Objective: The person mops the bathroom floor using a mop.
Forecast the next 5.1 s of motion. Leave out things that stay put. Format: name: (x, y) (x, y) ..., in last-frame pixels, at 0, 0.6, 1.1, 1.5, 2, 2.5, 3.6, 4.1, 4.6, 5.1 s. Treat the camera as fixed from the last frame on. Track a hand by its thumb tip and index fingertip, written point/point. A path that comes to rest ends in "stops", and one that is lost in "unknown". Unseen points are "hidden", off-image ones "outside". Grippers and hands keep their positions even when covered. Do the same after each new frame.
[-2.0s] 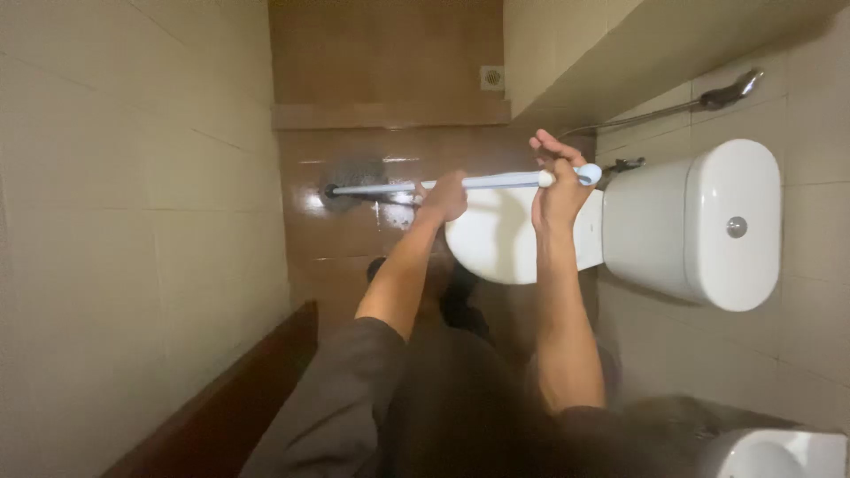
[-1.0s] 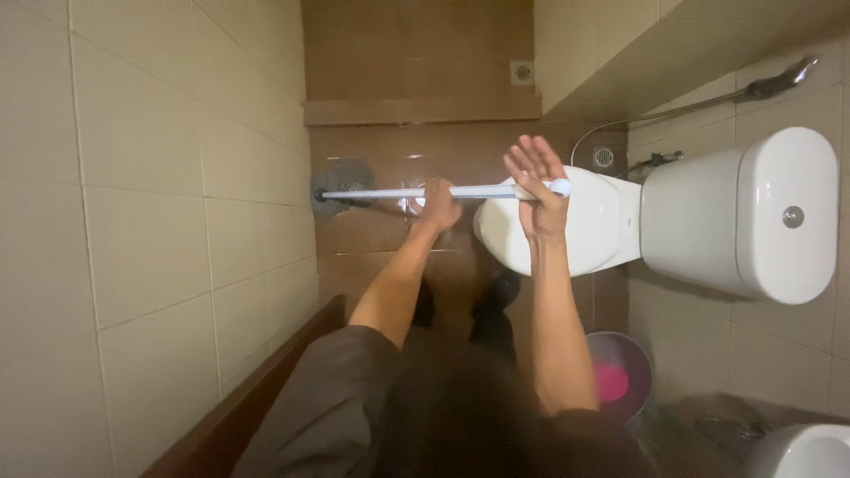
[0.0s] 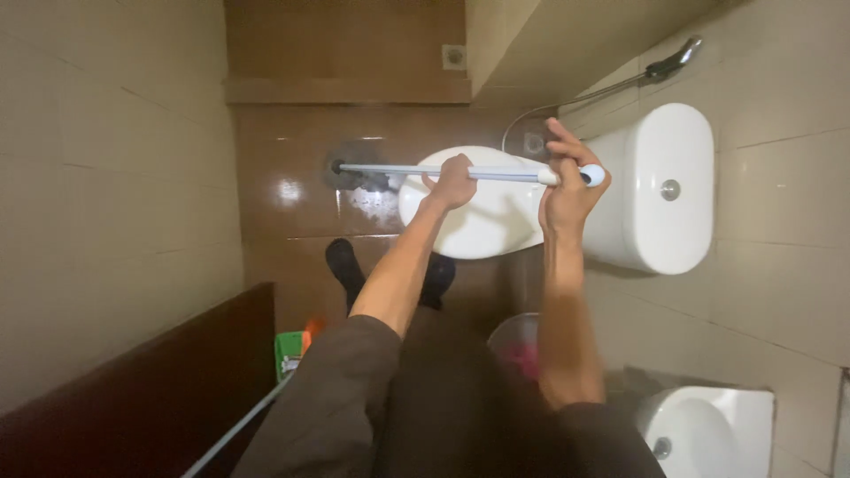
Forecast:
mop with pale blue handle and grey head: (417, 170) (433, 173) (396, 189) (343, 197) (284, 206) (299, 208) (446, 234) (425, 244) (383, 242) (333, 236)
left hand: (471, 178)/(471, 171) (496, 179)/(490, 168) (462, 194)/(458, 189) (412, 198)/(407, 190) (358, 209)/(354, 198) (372, 213)/(371, 205) (511, 228)/(501, 215) (490, 238)/(481, 229) (448, 235)/(442, 230) (396, 234)/(394, 222)
right hand: (561, 159)/(551, 150) (585, 155)/(578, 145) (540, 175)/(537, 159) (482, 177)/(477, 166) (411, 183)/(402, 173) (429, 192)/(419, 184) (602, 224)/(594, 208) (571, 229)/(565, 221) (518, 229)/(514, 214) (461, 224)/(455, 212)

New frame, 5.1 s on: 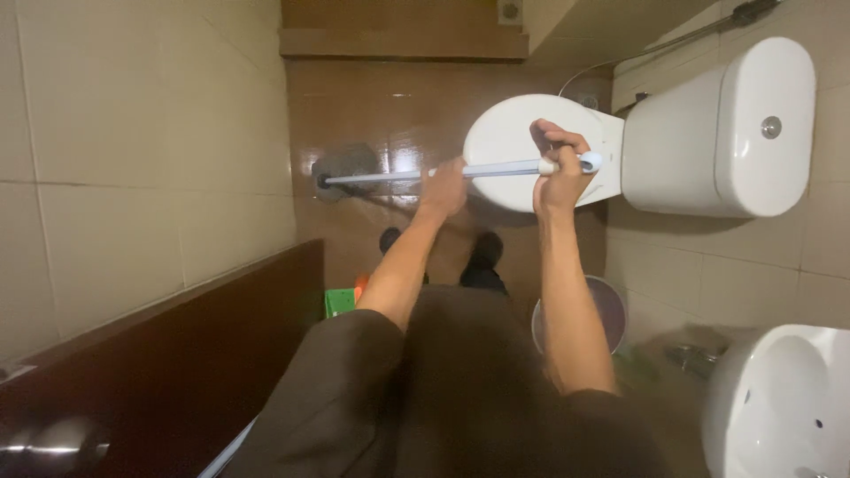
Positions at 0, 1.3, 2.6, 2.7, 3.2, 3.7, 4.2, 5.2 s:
mop with pale blue handle and grey head: (409, 175) (468, 167) (483, 196) (469, 200) (392, 205) (355, 196) (364, 167) (433, 99)
left hand: (467, 176)/(464, 165) (529, 165)/(518, 159) (540, 198)/(530, 190) (528, 198)/(518, 194) (453, 197)/(447, 187) (413, 191)/(411, 183) (416, 153)/(418, 145) (494, 74)/(484, 67)
right hand: (555, 153)/(551, 139) (636, 135)/(633, 118) (649, 185)/(648, 174) (630, 187)/(626, 173) (530, 180)/(521, 167) (476, 166)/(466, 154) (493, 115)/(480, 105) outside

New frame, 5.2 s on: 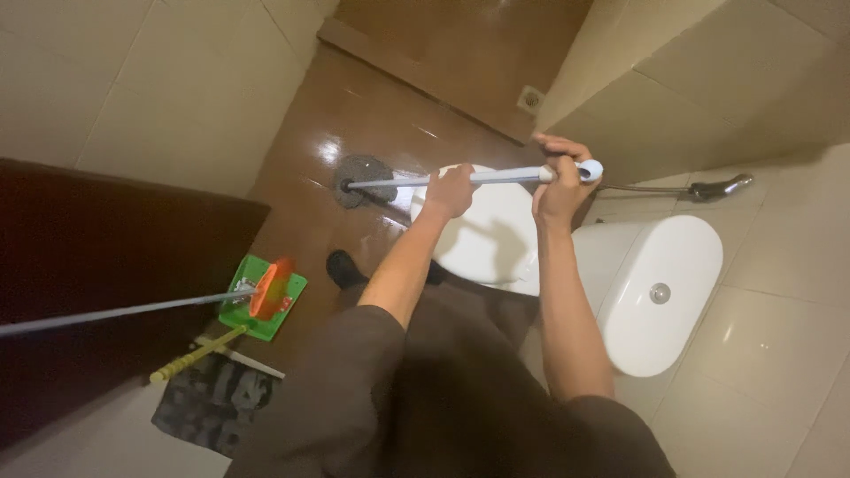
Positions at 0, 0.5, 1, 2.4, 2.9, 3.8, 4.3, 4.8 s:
mop with pale blue handle and grey head: (417, 182) (390, 174) (342, 174) (316, 186) (309, 204) (297, 204) (300, 194) (305, 189)
left hand: (474, 184)/(470, 175) (447, 179)/(440, 171) (398, 177)/(398, 165) (388, 177)/(378, 164) (381, 185)/(372, 177) (367, 199)/(362, 180) (368, 189)/(359, 171) (379, 178)/(370, 173)
right hand: (557, 160)/(553, 151) (515, 159)/(509, 153) (455, 146)/(449, 143) (419, 126)/(408, 125) (408, 136)/(401, 134) (403, 155)/(398, 155) (384, 156)/(375, 144) (398, 140)/(391, 144)

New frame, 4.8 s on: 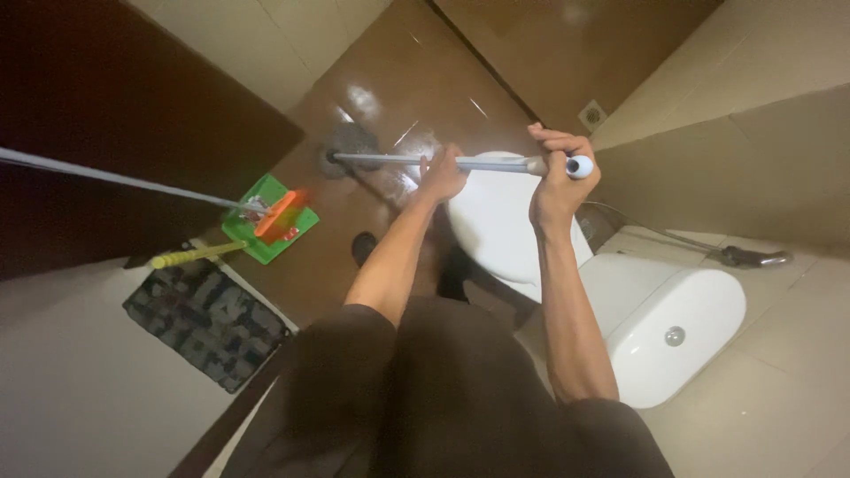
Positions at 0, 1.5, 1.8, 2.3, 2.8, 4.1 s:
mop with pale blue handle and grey head: (409, 159) (400, 181) (390, 179) (393, 177) (413, 187) (424, 248)
left hand: (470, 167)/(460, 158) (473, 177)/(468, 168) (463, 184)/(459, 173) (462, 191)/(457, 173) (472, 194)/(467, 182) (487, 230)/(469, 214)
right hand: (554, 145)/(548, 147) (537, 129)/(533, 130) (539, 153)/(536, 152) (519, 181)/(520, 175) (550, 180)/(555, 184) (556, 188)/(561, 191)

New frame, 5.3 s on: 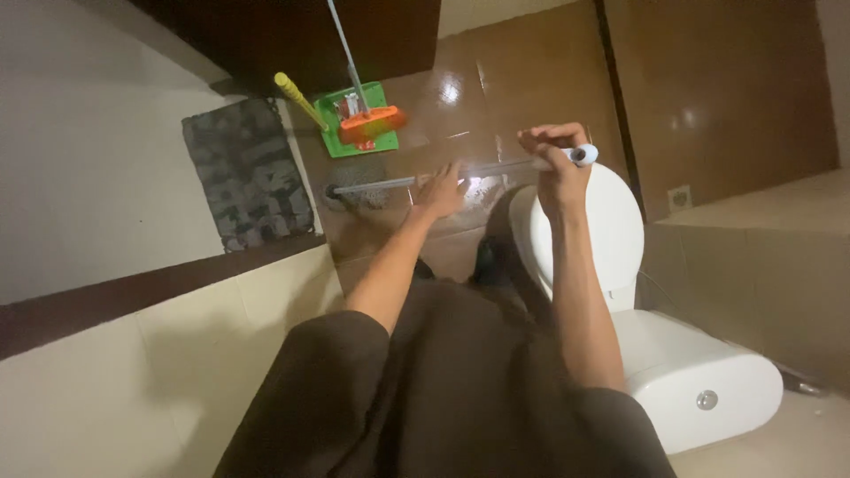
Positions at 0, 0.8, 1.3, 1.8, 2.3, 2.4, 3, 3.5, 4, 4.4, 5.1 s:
mop with pale blue handle and grey head: (405, 182) (413, 165) (449, 164) (448, 165) (419, 173) (412, 173) (377, 176) (393, 170) (460, 163) (512, 170) (503, 171)
left hand: (468, 181)/(459, 162) (481, 166)/(471, 158) (516, 164)/(509, 142) (512, 170)/(501, 147) (487, 163)/(474, 149) (478, 163)/(468, 154) (444, 165)/(435, 153) (458, 178)/(449, 150) (515, 178)/(512, 162) (563, 178)/(557, 168) (557, 175)/(552, 169)
right hand: (540, 148)/(552, 135) (558, 122)/(558, 125) (605, 105)/(607, 108) (604, 111)/(599, 115) (559, 113)/(558, 115) (546, 110)/(546, 112) (504, 118)/(506, 117) (533, 127)/(526, 125) (618, 126)/(609, 119) (681, 126)/(672, 116) (666, 141)/(664, 129)

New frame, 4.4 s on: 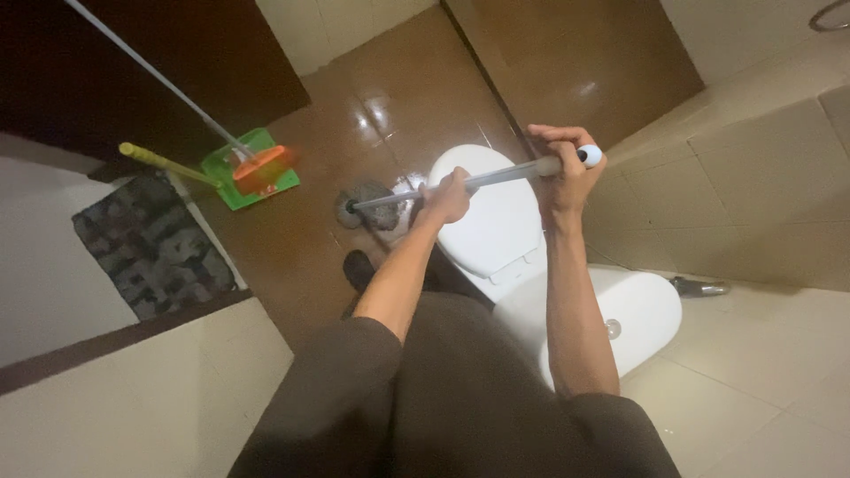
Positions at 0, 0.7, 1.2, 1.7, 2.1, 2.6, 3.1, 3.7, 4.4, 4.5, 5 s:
mop with pale blue handle and grey head: (413, 195) (405, 195) (374, 194) (345, 200) (345, 201) (378, 216) (423, 216) (431, 226) (414, 223) (407, 222) (381, 230)
left hand: (469, 189)/(463, 179) (463, 187)/(458, 180) (430, 193)/(427, 172) (412, 197)/(401, 169) (404, 188)/(396, 167) (434, 204)/(420, 182) (479, 199)/(469, 194) (490, 206)/(478, 198) (462, 219)/(467, 196) (455, 214)/(457, 189) (427, 221)/(423, 203)
right hand: (556, 146)/(546, 137) (548, 156)/(544, 145) (511, 168)/(507, 152) (480, 160)/(475, 146) (472, 145)/(473, 138) (512, 170)/(502, 158) (562, 160)/(553, 148) (567, 166)/(561, 153) (557, 168)/(555, 153) (549, 168)/(547, 152) (511, 178)/(508, 165)

